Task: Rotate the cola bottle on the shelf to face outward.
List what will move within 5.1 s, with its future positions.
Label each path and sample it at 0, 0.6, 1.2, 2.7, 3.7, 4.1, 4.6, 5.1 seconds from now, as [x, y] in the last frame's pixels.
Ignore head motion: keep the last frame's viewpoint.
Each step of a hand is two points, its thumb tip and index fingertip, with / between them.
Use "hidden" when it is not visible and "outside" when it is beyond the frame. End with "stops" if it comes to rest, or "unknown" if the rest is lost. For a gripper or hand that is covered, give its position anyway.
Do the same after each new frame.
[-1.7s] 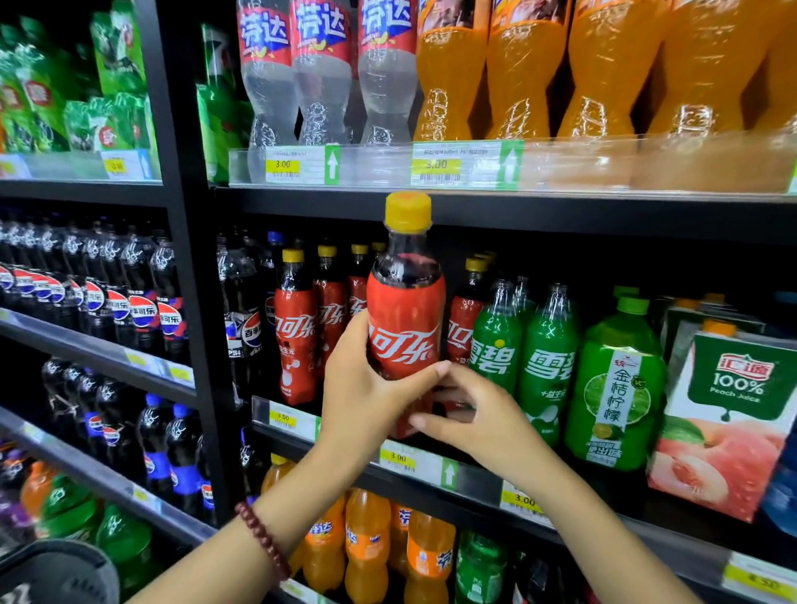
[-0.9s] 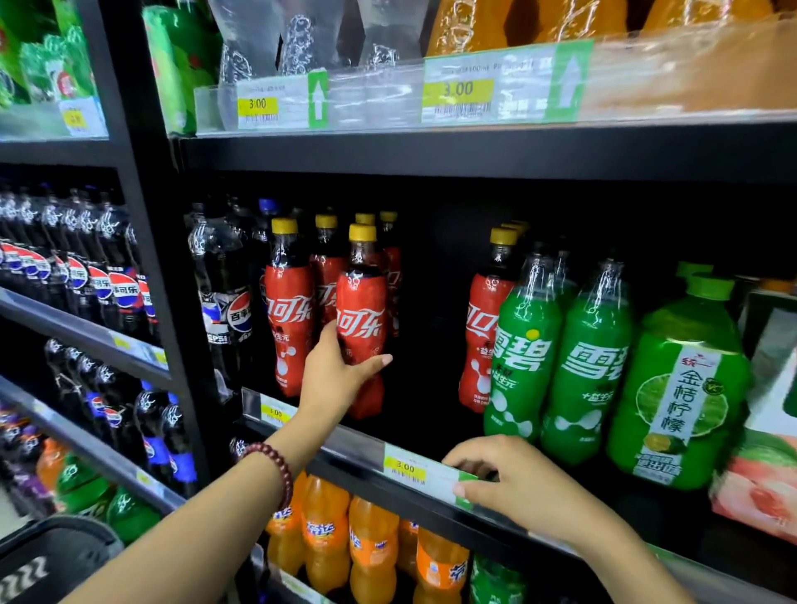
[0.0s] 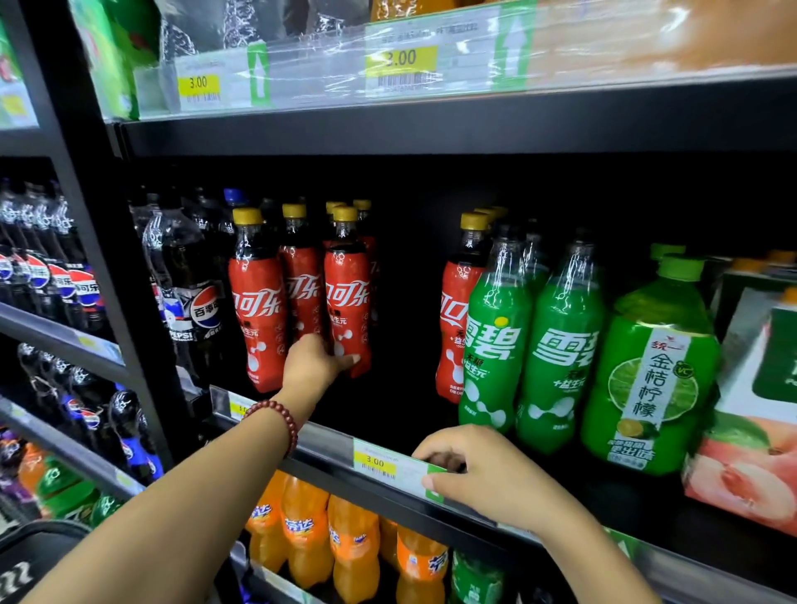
red cola bottle with yellow cap: [347, 294] [356, 286] [334, 274] stops
red cola bottle with yellow cap: [462, 308] [462, 308] [462, 308] [295, 326] [308, 389] [246, 434] [301, 415] [341, 320]
left hand: [357, 356]/[339, 354] [360, 347]/[343, 344] [439, 342]/[419, 313] [331, 335]/[302, 303] [372, 379]/[342, 314] [261, 366]/[353, 330] [330, 353]/[349, 334] [400, 381]/[350, 321]
right hand: [423, 475]/[405, 473] [391, 460]/[383, 466] [391, 464]/[376, 455] [383, 388]/[391, 396] outside/[334, 471] outside/[236, 534] outside/[304, 478] [354, 449]/[361, 404]

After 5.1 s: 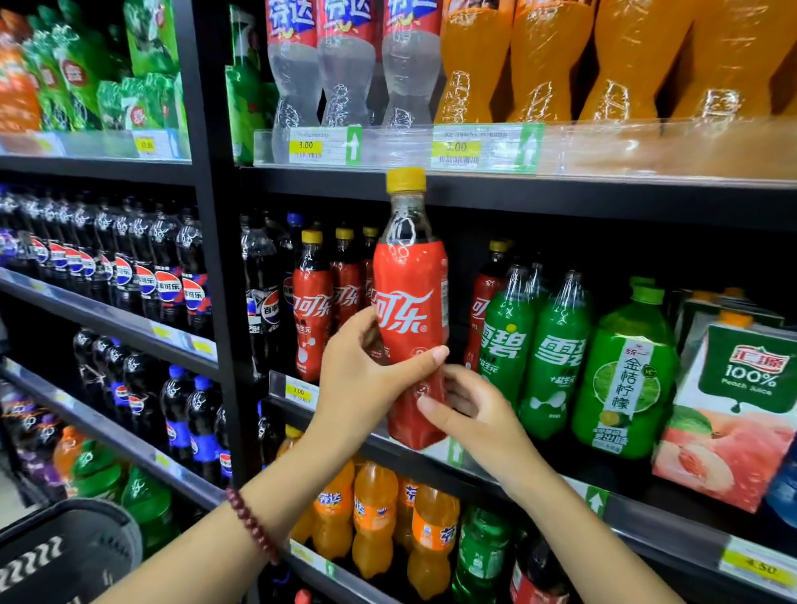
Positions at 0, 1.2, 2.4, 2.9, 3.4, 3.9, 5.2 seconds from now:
red cola bottle with yellow cap: [411, 311] [380, 310] [386, 296] [388, 289] stops
red cola bottle with yellow cap: [487, 303] [487, 303] [487, 303] [487, 303] [486, 305] [463, 318] [429, 365]
left hand: [449, 352]/[412, 315] [392, 347]/[355, 326] [385, 348]/[363, 331] [453, 337]/[434, 325] [491, 334]/[476, 311] [473, 356]/[455, 322] [456, 369]/[438, 328]
right hand: [412, 400]/[415, 373] [434, 431]/[426, 429] [432, 431]/[426, 421] [430, 432]/[421, 419] [431, 431]/[422, 416] [433, 433]/[422, 416] [414, 451]/[438, 416]

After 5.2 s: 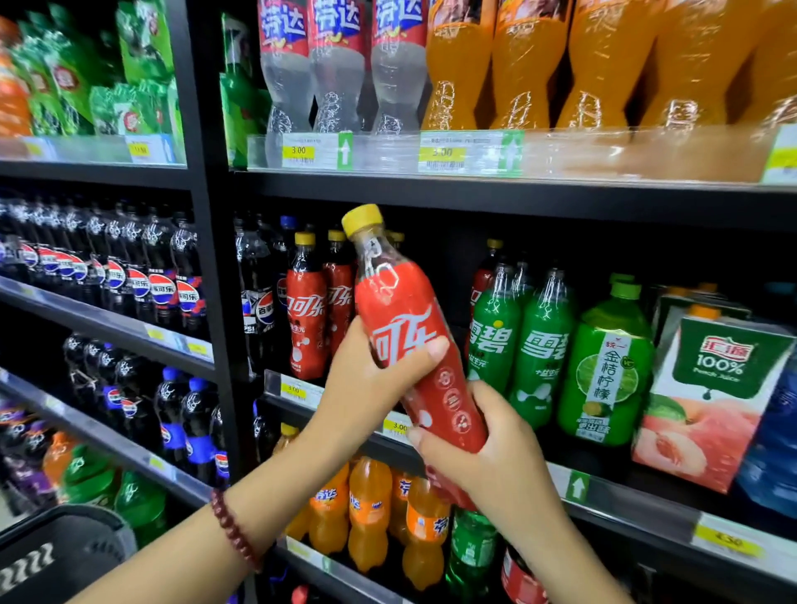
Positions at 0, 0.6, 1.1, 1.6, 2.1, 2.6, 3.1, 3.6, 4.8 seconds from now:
red cola bottle with yellow cap: [417, 355] [424, 366] [430, 346] [415, 292] [380, 284] [376, 321] [375, 323] [349, 308] [371, 301]
left hand: [444, 360]/[427, 323] [472, 341]/[440, 320] [473, 334]/[431, 295] [482, 351]/[426, 288] [412, 328]/[377, 277] [401, 346]/[368, 313] [385, 369]/[360, 346] [360, 353]/[334, 357] [375, 352]/[356, 349]
right hand: [406, 439]/[428, 407] [386, 461]/[430, 406] [384, 462]/[439, 410] [388, 408]/[437, 363] [414, 419]/[418, 392] [430, 433]/[418, 431] stops

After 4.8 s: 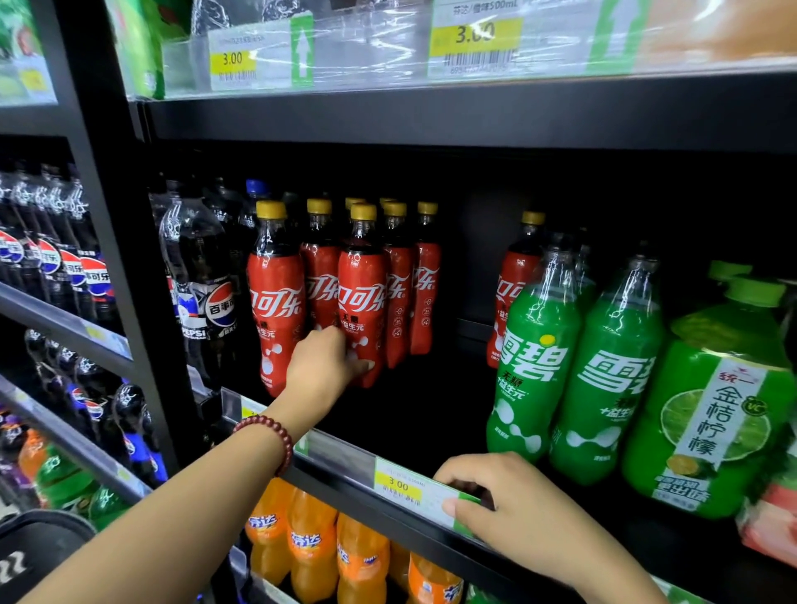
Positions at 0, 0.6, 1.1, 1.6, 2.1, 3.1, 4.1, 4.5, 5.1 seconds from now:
red cola bottle with yellow cap: [516, 284] [516, 284] [516, 284] hidden hidden [264, 356] [385, 433] [370, 342] [340, 319]

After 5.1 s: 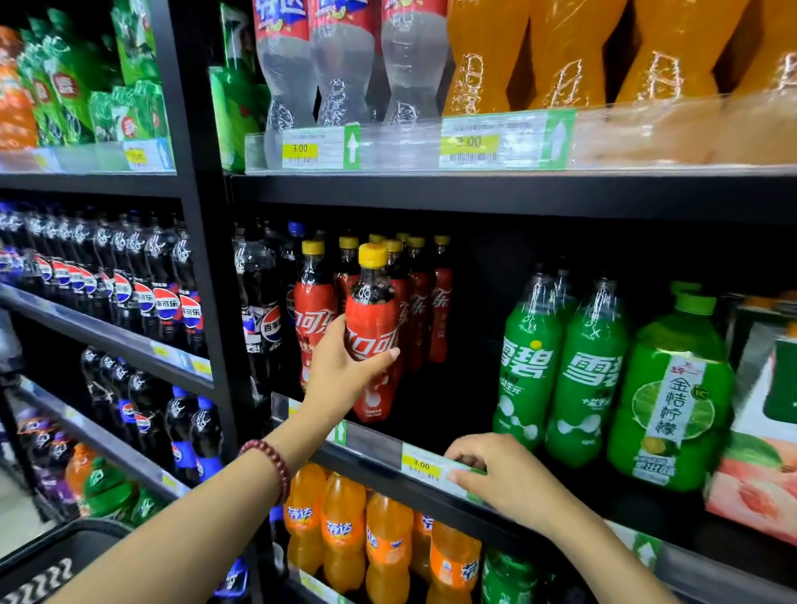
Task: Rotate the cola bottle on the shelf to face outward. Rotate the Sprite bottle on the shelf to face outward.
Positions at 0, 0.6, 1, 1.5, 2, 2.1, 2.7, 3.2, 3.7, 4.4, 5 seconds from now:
green Sprite bottle with black cap: [528, 361] [528, 361] [528, 361] [528, 361] [528, 361] [528, 361] [521, 353] [548, 376] [579, 412] [542, 420] [527, 380]
left hand: [395, 350]/[371, 322] [399, 379]/[366, 347] [384, 380]/[358, 370] [375, 369]/[349, 374] [444, 375]/[418, 353] [498, 386]/[460, 349] [550, 396]/[516, 358] [587, 431]/[552, 372] [636, 419]/[599, 366] [586, 375]/[543, 348] [583, 369]/[513, 321]
right hand: [446, 468]/[437, 467] [446, 467]/[440, 467] [447, 467]/[443, 467] [447, 465]/[441, 465] [493, 483]/[480, 481] [521, 495]/[511, 493] [545, 516]/[551, 513] [557, 527]/[539, 436] [585, 581]/[537, 460] [508, 538]/[555, 451] [489, 484]/[553, 439]

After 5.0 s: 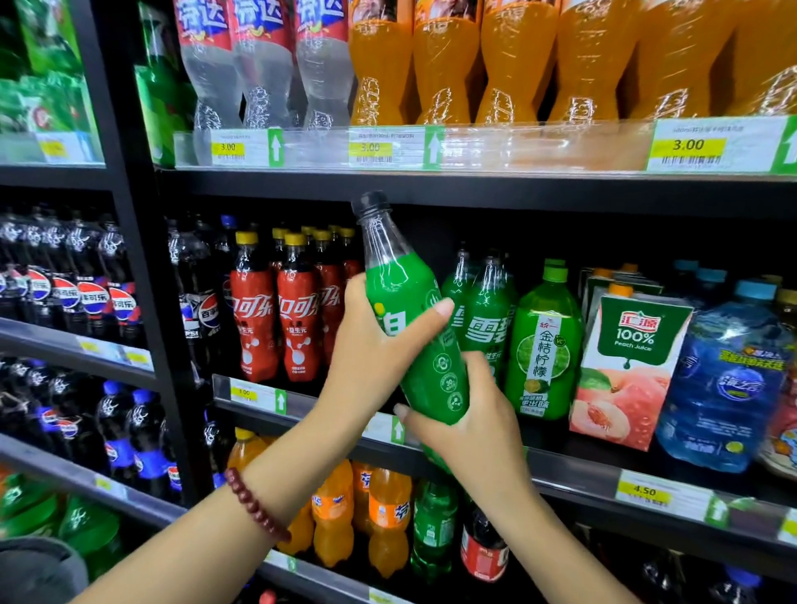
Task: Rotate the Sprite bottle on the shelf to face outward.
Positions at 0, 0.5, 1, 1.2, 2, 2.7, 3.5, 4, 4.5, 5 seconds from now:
green Sprite bottle with black cap: [415, 326] [372, 311] [362, 325] [363, 326] [362, 302] [375, 292] [379, 288] [379, 288] hidden hidden
green Sprite bottle with black cap: [460, 296] [460, 296] [460, 296] [460, 296] [460, 296] [460, 296] [449, 308] [433, 315] [481, 273] hidden
left hand: [450, 313]/[406, 285] [403, 325]/[364, 278] [393, 337]/[348, 296] [383, 367]/[345, 323] [369, 350]/[343, 337] [376, 344]/[361, 345] [449, 359]/[429, 323] [440, 350]/[410, 317] [425, 307]/[417, 281] [398, 271]/[402, 259]
right hand: [392, 408]/[438, 370] [416, 421]/[427, 413] [423, 437]/[431, 441] [424, 437]/[433, 442] [422, 435]/[437, 441] [422, 433]/[432, 434] [422, 431]/[432, 434] [420, 430]/[433, 436] [441, 371]/[423, 369] [441, 445]/[411, 397]

